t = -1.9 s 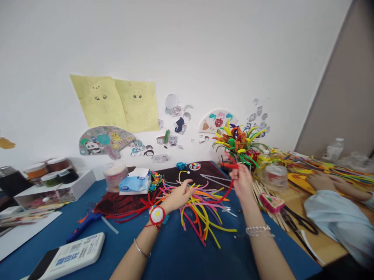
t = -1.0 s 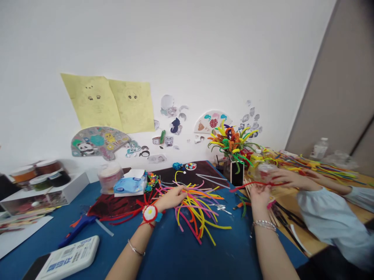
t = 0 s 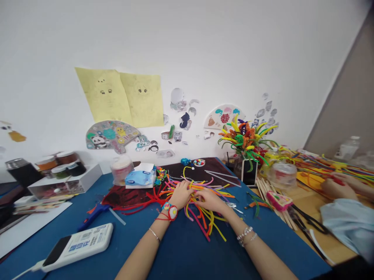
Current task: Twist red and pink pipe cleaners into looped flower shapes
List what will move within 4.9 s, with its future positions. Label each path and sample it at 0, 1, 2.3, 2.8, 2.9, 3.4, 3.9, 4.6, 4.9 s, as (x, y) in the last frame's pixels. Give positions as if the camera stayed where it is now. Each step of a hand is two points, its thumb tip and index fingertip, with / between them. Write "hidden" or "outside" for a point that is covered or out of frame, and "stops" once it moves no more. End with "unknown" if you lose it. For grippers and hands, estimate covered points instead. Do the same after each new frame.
yellow pipe cleaner: (187, 185) (174, 183) (192, 183) (190, 186) (190, 186) (189, 186) (190, 185) stops
left hand: (193, 194)/(194, 193) (159, 160)/(156, 153) (188, 175)/(190, 178) (187, 177)/(188, 181) (187, 177)/(188, 182) (188, 179)/(190, 183) (186, 177)/(188, 178) (181, 174)/(178, 167) (184, 174)/(182, 169)
right hand: (196, 203)/(196, 202) (195, 201)/(197, 204) (194, 191)/(190, 186) (194, 193)/(190, 193) (193, 193)/(190, 196) (192, 196)/(191, 202) (194, 193)/(189, 195) (196, 192)/(190, 188) (195, 192)/(189, 189)

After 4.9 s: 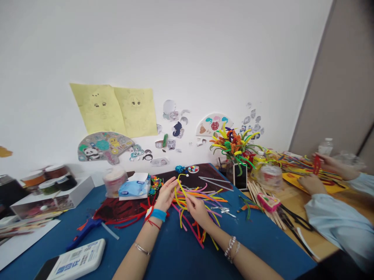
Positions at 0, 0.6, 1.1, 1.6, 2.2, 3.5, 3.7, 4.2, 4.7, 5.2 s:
yellow pipe cleaner: (183, 191) (191, 182) (194, 180) (193, 187) stops
folded red pipe cleaner with a long tail: (162, 213) (162, 213) (162, 213) (162, 213) (154, 199) (184, 201) (186, 200) stops
left hand: (177, 182)/(175, 177) (171, 186)/(171, 182) (156, 222)/(159, 210) (155, 187)/(153, 194) (155, 206)/(152, 201) (192, 196)/(190, 204) (187, 189)/(188, 196) (187, 189)/(187, 190) (188, 192)/(187, 195) (188, 192)/(186, 196)
right hand: (188, 199)/(183, 196) (194, 192)/(190, 190) (205, 188)/(203, 184) (206, 190)/(204, 183) (202, 192)/(199, 186) (190, 194)/(188, 195) (192, 191)/(190, 194) (189, 194)/(184, 196) (188, 196)/(184, 199) (187, 197)/(183, 201)

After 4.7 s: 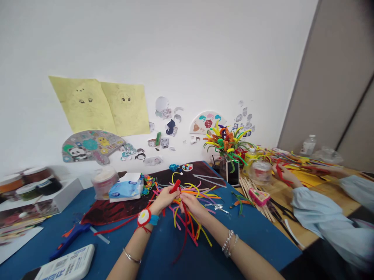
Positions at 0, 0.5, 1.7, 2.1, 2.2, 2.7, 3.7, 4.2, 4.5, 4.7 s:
folded red pipe cleaner with a long tail: (181, 198) (180, 197) (179, 198) (179, 198) (179, 198) (179, 199) (159, 204) stops
red pipe cleaner bundle with two long ends: hidden hidden hidden hidden hidden hidden (240, 201) (240, 197) (240, 196) (237, 191)
left hand: (182, 191)/(181, 194) (181, 191)/(180, 195) (180, 194)/(179, 196) (181, 190)/(179, 195) (181, 190)/(179, 195) (181, 192)/(179, 197) (158, 194)/(153, 190) (164, 193)/(162, 188) (166, 191)/(164, 187) (167, 191)/(166, 186)
right hand: (182, 195)/(177, 199) (181, 196)/(177, 200) (180, 197)/(176, 202) (180, 197)/(176, 202) (180, 197)/(176, 202) (180, 198)/(176, 203) (210, 191)/(205, 189) (233, 189)/(238, 192) (237, 192)/(240, 194) (235, 186)/(237, 188)

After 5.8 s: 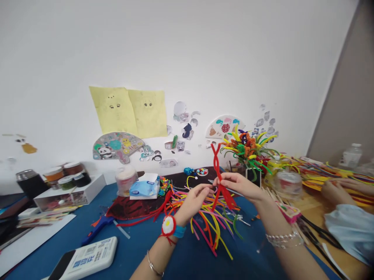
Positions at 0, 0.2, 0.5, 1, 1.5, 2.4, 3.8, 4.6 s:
red pipe cleaner bundle with two long ends: (221, 185) (208, 181) (198, 176) (197, 173) (198, 174) (199, 178) (198, 179) (197, 175)
left hand: (208, 189)/(214, 186) (207, 187)/(211, 187) (196, 182)/(197, 183) (193, 177)/(196, 176) (196, 183)/(199, 180) (196, 184)/(203, 188) (204, 193)/(201, 191) (197, 182)/(201, 177)
right hand: (222, 182)/(218, 184) (208, 179)/(206, 180) (197, 174)/(196, 172) (198, 173)/(197, 171) (203, 170)/(199, 168) (201, 173)/(199, 170) (200, 176)/(196, 174) (201, 172)/(199, 168)

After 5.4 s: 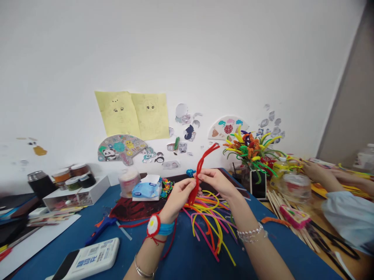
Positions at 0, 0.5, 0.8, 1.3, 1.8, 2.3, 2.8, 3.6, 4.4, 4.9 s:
red pipe cleaner bundle with two long ends: (196, 181) (193, 184) (194, 182) (194, 184) (197, 188) (193, 179) (193, 182) (195, 182) (204, 185) (192, 177)
left hand: (196, 182)/(201, 182) (196, 183)/(196, 182) (195, 182)/(195, 182) (194, 182)/(194, 181) (195, 192)/(198, 191) (190, 187)/(194, 179) (193, 182)/(195, 181) (195, 184)/(197, 184) (204, 187)/(205, 188) (193, 181)/(193, 177)
right hand: (199, 176)/(197, 179) (196, 179)/(194, 178) (197, 177)/(196, 182) (198, 174)/(198, 180) (200, 193)/(199, 191) (196, 179)/(195, 180) (198, 179)/(195, 179) (199, 180)/(197, 182) (225, 172)/(221, 171) (196, 175)/(193, 173)

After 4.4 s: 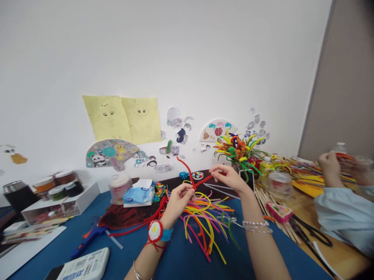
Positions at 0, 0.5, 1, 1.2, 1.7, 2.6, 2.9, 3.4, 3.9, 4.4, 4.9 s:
red pipe cleaner bundle with two long ends: (194, 187) (182, 179) (188, 185) (188, 185) (186, 188) (186, 191) (188, 193) (187, 193) (189, 192) (187, 184) (186, 181)
left hand: (194, 189)/(195, 190) (184, 183)/(183, 179) (188, 187)/(192, 184) (186, 188)/(189, 188) (186, 192)/(187, 194) (164, 175)/(166, 171) (162, 177)/(164, 173) (160, 181)/(156, 170) (185, 197)/(188, 191) (187, 183)/(194, 189) (185, 184)/(188, 192)
right hand: (213, 174)/(210, 172) (186, 178)/(184, 176) (189, 182)/(187, 183) (190, 182)/(187, 181) (187, 185)/(185, 185) (186, 189)/(186, 187) (187, 191)/(187, 188) (186, 190)/(186, 188) (187, 188)/(187, 186) (189, 180)/(189, 178) (193, 177)/(190, 175)

